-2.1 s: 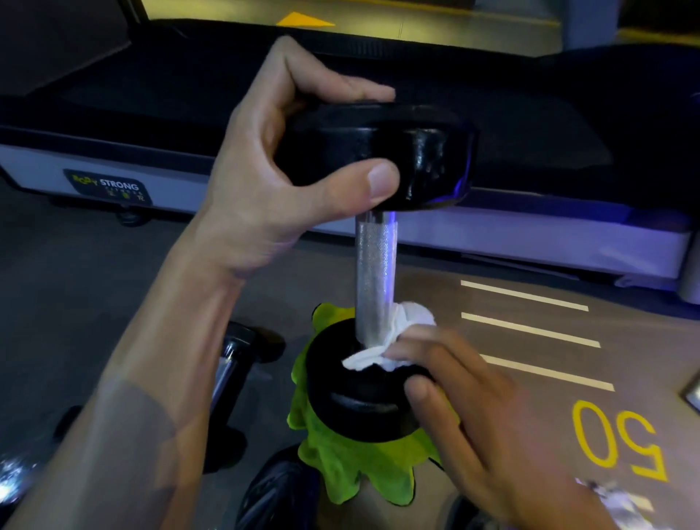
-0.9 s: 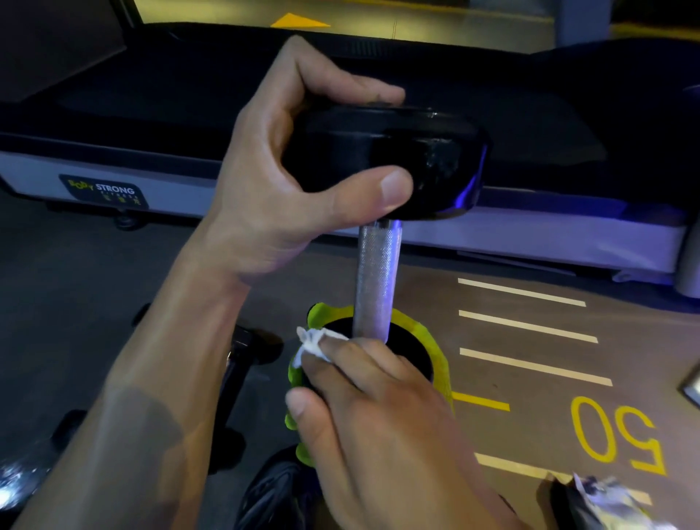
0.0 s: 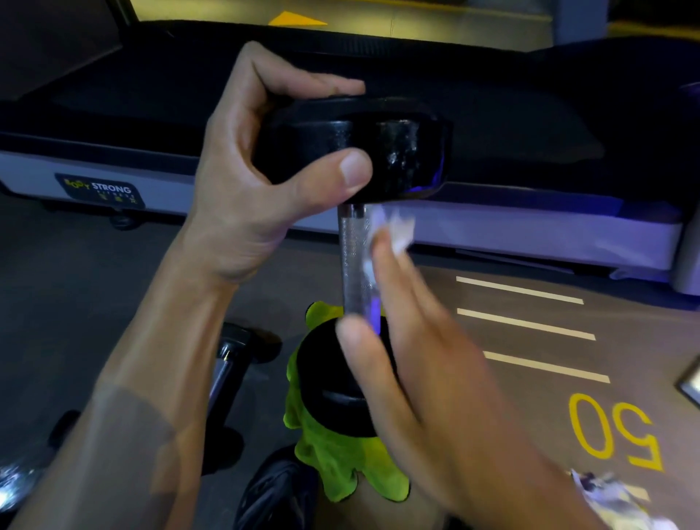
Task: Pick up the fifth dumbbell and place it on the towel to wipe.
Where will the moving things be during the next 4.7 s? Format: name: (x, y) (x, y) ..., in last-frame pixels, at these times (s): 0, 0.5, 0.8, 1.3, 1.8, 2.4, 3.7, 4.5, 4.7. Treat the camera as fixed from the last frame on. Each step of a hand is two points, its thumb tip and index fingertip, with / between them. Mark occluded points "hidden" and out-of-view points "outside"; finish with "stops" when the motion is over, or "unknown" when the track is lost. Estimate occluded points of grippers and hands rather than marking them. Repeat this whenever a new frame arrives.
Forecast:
black dumbbell with chrome handle: (357, 266) (363, 267) (356, 281) (359, 268) (361, 270) (364, 271) (371, 276) (375, 277) (373, 270)
white wet wipe: (390, 235) (389, 291) (386, 346) (309, 341) (448, 320) (424, 294) (417, 325) (362, 339) (382, 321)
left hand: (360, 151)/(328, 96) (396, 158)/(348, 81) (351, 182)/(309, 113) (377, 164)/(339, 110) (356, 165)/(329, 101) (372, 162)/(336, 104) (392, 164)/(359, 94) (397, 175)/(364, 92) (393, 164)/(354, 102)
right hand: (354, 317)/(377, 220) (394, 306)/(354, 268) (399, 386)/(353, 337) (293, 414)/(286, 363) (460, 327)/(462, 311) (419, 289)/(422, 293) (441, 261)/(400, 303) (387, 242)/(333, 286) (417, 313)/(374, 285)

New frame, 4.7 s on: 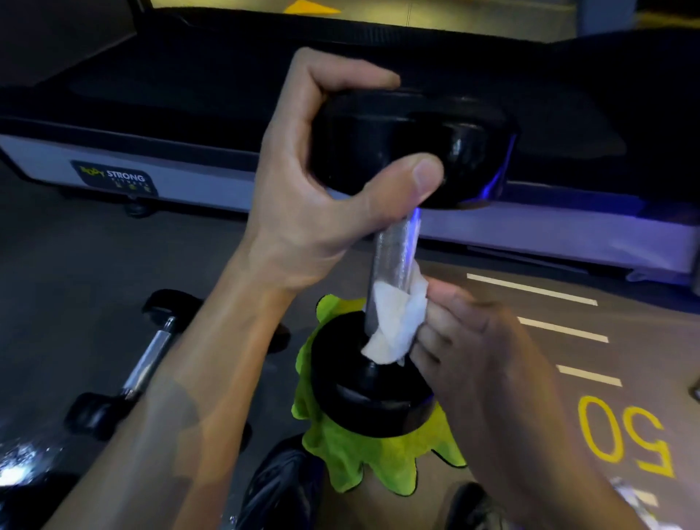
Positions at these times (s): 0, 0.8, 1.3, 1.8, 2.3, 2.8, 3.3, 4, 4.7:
black dumbbell with chrome handle: (392, 266) (386, 258) (399, 262) (403, 266) (398, 267) (405, 270) (402, 267) (396, 266) (390, 258)
white wet wipe: (397, 317) (388, 310) (387, 305) (418, 287) (397, 302) (393, 305) (389, 277) (385, 253) (379, 241)
left hand: (418, 157)/(378, 91) (406, 141)/(367, 90) (437, 151)/(395, 95) (445, 156)/(408, 91) (427, 162)/(394, 94) (442, 170)/(411, 93) (445, 161)/(406, 93) (442, 153)/(405, 93) (422, 135)/(387, 91)
right hand: (434, 310)/(390, 280) (427, 283)/(371, 271) (354, 327)/(377, 322) (425, 254)/(364, 286) (410, 268)/(362, 284) (411, 216)/(375, 273) (404, 281)/(420, 216) (426, 214)/(399, 200) (393, 188)/(372, 226)

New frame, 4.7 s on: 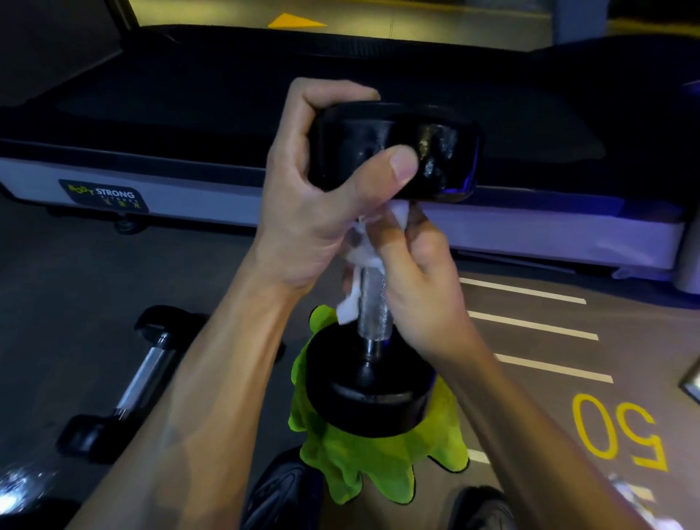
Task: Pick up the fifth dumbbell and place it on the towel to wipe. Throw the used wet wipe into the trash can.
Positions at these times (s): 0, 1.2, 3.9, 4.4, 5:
black dumbbell with chrome handle: (376, 271) (381, 266) hidden (73, 370) (73, 370)
white wet wipe: (366, 254) (364, 313) (253, 292) (245, 365) hidden
right hand: (378, 202)/(359, 239) (347, 300)/(374, 295) (254, 296)/(246, 282) (264, 369)/(238, 349) unknown

